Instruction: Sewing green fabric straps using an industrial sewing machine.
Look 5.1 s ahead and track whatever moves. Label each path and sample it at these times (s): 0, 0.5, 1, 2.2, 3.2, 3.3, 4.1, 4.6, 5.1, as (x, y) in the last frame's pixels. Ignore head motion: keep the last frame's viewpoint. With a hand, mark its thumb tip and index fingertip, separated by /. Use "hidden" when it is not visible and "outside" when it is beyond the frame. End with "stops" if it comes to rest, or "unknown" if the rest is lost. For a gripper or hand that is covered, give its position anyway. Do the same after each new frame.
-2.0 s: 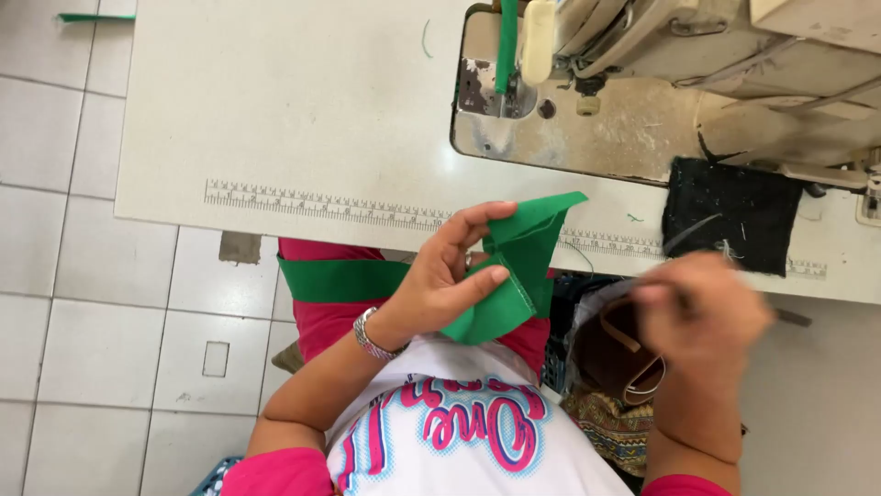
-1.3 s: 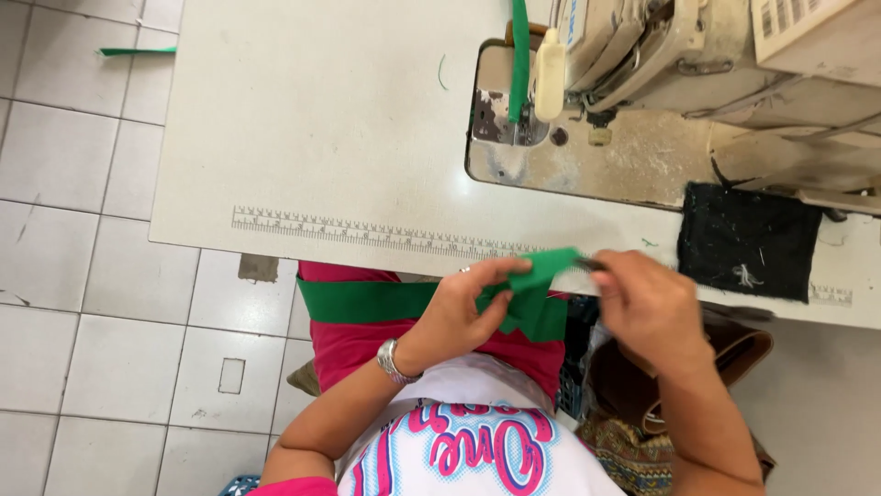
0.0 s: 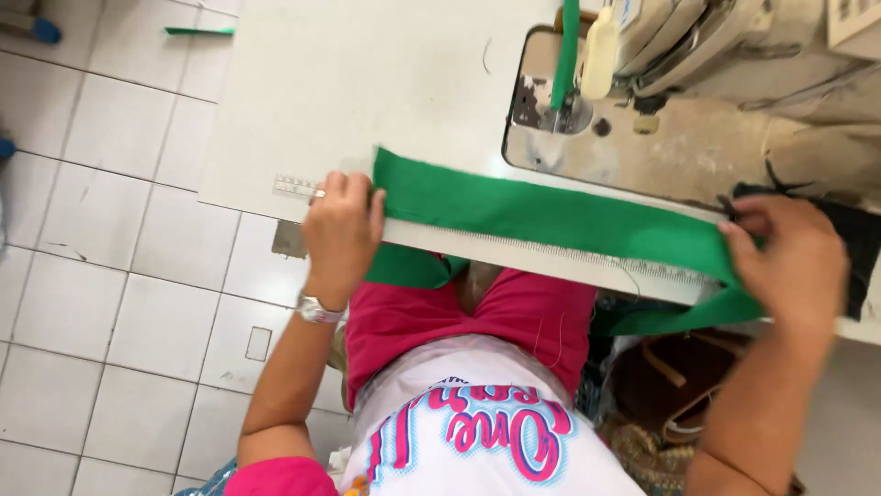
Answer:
green fabric strip: (557, 220) (453, 218) (452, 224) (444, 226) (444, 213) (444, 213) (446, 211) (446, 211) (474, 218)
left hand: (381, 195)/(364, 194) (398, 185)/(417, 176) (415, 176)/(421, 173) (412, 251)/(418, 184) (407, 182)/(400, 180) (415, 179)/(401, 174) (421, 163)/(408, 163) (422, 174)/(410, 161) (483, 189)/(474, 163)
right hand: (729, 229)/(737, 208) (483, 238)/(478, 228) (487, 228)/(494, 214) (456, 269)/(477, 238) (474, 243)/(472, 242) (473, 240)/(469, 230) (475, 232)/(479, 231) (475, 232)/(478, 231) (476, 251)/(483, 245)

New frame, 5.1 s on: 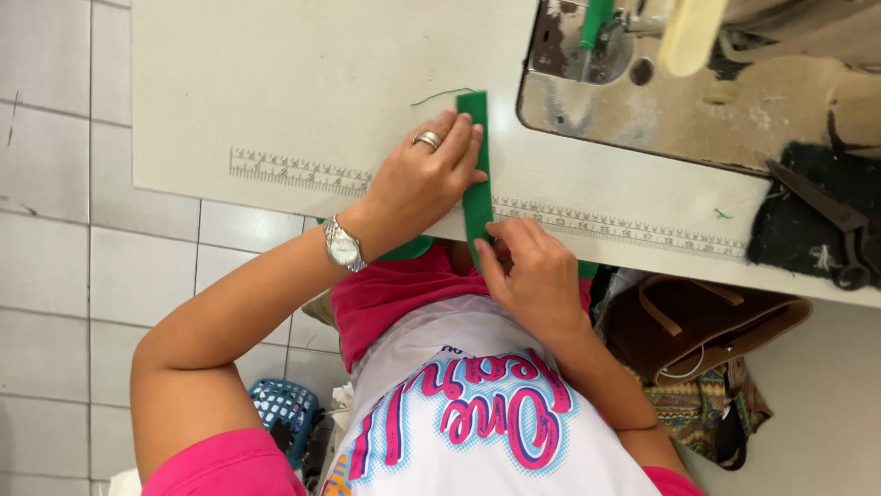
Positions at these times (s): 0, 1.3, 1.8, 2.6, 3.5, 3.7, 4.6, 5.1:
green fabric strip: (478, 204) (567, 204) (573, 197) (589, 183) (534, 228) (518, 261) (561, 230) (568, 220)
left hand: (490, 168)/(477, 133) (594, 154)/(585, 124) (595, 118)/(589, 87) (590, 90)/(597, 48) (515, 317)/(518, 258) (505, 330)/(497, 302) (539, 342)/(533, 337) (540, 344)/(550, 327)
right hand: (481, 242)/(489, 235) (626, 145)/(596, 119) (628, 122)/(600, 89) (616, 110)/(602, 71) (527, 314)/(526, 294) (547, 280)/(547, 260) (552, 277)/(551, 279) (556, 280)/(557, 285)

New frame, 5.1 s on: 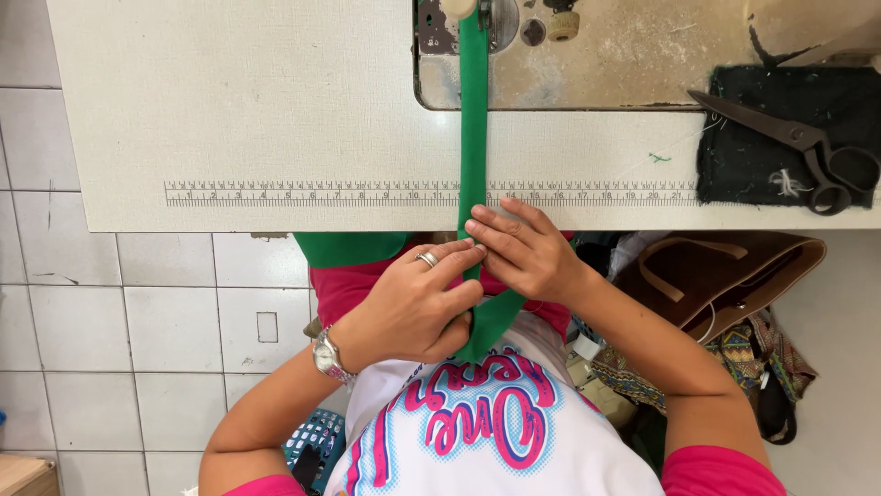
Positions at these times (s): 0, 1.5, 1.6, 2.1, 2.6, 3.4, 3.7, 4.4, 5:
green fabric strip: (474, 186) (507, 156) (506, 158) (484, 165) (441, 234) (467, 185) (467, 177) (470, 201) (462, 156)
left hand: (467, 314)/(475, 296) (483, 67)/(482, 55) (471, 71)/(479, 60) (462, 193)/(463, 186) (453, 299)/(439, 275) (462, 283)/(462, 271) (468, 286)/(476, 260) (481, 156)/(488, 111) (473, 75)/(479, 56)
right hand: (472, 248)/(481, 254) (474, 95)/(472, 101) (485, 91)/(485, 99) (502, 166)/(492, 116) (453, 239)/(448, 234) (478, 240)/(476, 246) (468, 245)/(472, 247) (479, 206)/(470, 205) (477, 102)/(478, 110)

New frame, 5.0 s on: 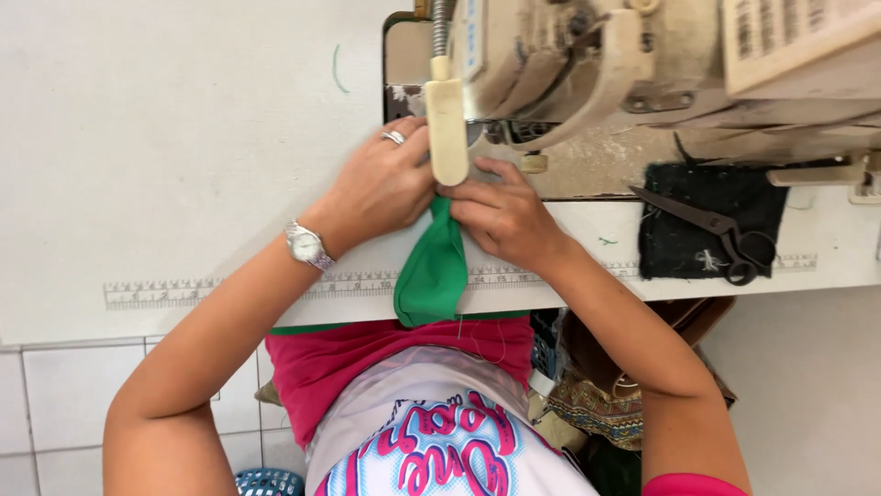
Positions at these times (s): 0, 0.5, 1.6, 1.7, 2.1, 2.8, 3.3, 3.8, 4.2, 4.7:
green fabric strip: (436, 255) (452, 245) (434, 308) (437, 296) (444, 272) (446, 275) (433, 316) (425, 258) (432, 239) (436, 297)
left hand: (444, 178)/(449, 160) (433, 175)/(409, 161) (422, 371)/(413, 367) (427, 367)/(422, 367) (438, 372)/(437, 356) (447, 278)/(458, 257) (447, 244)/(461, 213) (438, 177)/(443, 165) (415, 160)/(421, 133) (465, 379)/(454, 343)
right hand: (451, 209)/(451, 213) (456, 172)/(446, 177) (436, 344)/(430, 334) (439, 338)/(434, 330) (450, 337)/(453, 332) (447, 339)/(443, 335) (452, 299)/(445, 297) (447, 218)/(439, 221) (451, 182)/(443, 183) (450, 219)/(434, 204)

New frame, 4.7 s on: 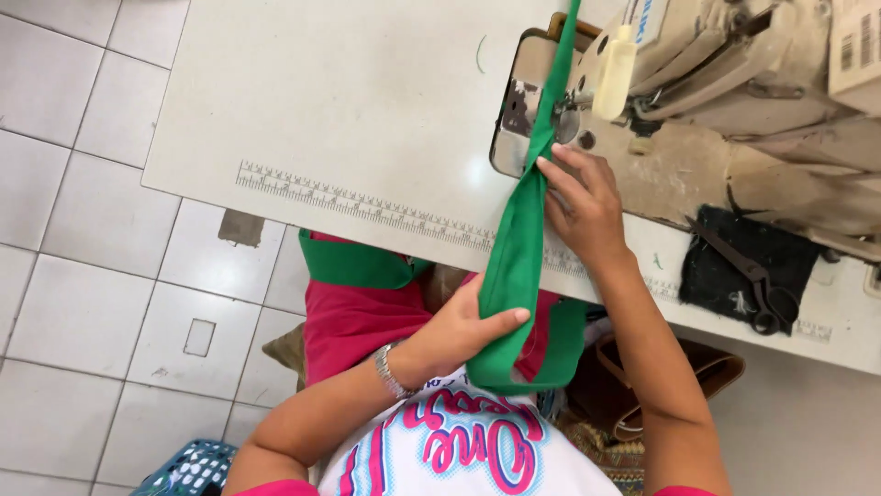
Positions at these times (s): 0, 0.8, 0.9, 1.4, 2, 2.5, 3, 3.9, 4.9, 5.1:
green fabric strip: (518, 241) (508, 259) (507, 259) (525, 234) (524, 244) (520, 244) (515, 232) (518, 209) (530, 210) (528, 211)
left hand: (530, 312)/(523, 285) (510, 330)/(502, 298) (503, 325)/(489, 288) (507, 303)/(513, 292) (526, 224)/(535, 209) (543, 183)/(557, 160) (543, 160)/(548, 136) (507, 245)/(502, 228) (510, 290)/(515, 273) (505, 294)/(512, 275)
right hand: (542, 183)/(538, 161) (524, 274)/(514, 266) (525, 273)/(513, 267) (515, 278)/(511, 277) (522, 279)/(512, 276) (532, 249)/(517, 245) (542, 196)/(532, 200) (550, 184)/(549, 154) (516, 270)/(512, 268) (515, 274)/(514, 271)

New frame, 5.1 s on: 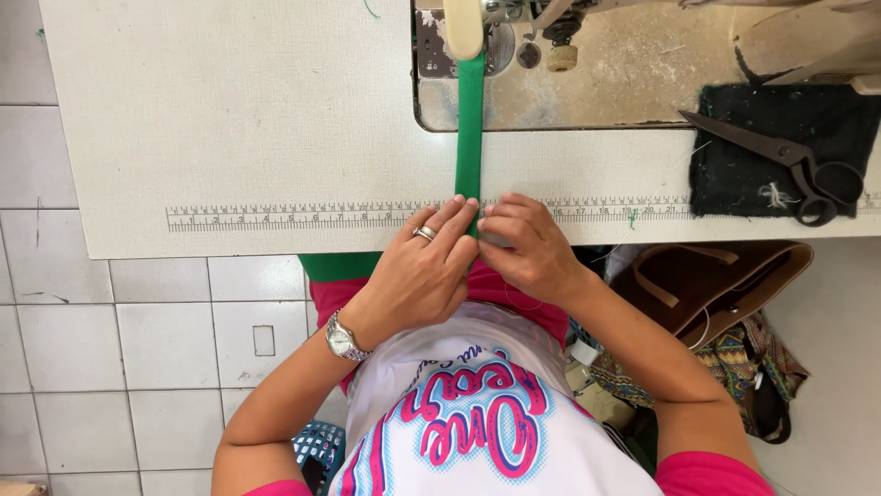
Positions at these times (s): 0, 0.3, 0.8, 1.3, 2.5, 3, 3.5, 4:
green fabric strip: (469, 172) (467, 164) (469, 172) (469, 154) (460, 186) (442, 188) (443, 188) (444, 164)
left hand: (467, 271)/(469, 248) (464, 264)/(467, 251) (476, 64)/(461, 60) (579, 191)/(571, 181) (481, 109)/(482, 76) (484, 101)/(478, 68) (480, 112)/(475, 98) (465, 74)/(473, 47)
right hand: (472, 247)/(473, 243) (471, 242)/(470, 242) (478, 234)/(476, 240) (486, 236)/(478, 244) (474, 193)/(469, 194) (471, 161)/(463, 164) (473, 145)/(473, 148) (480, 95)/(474, 95)

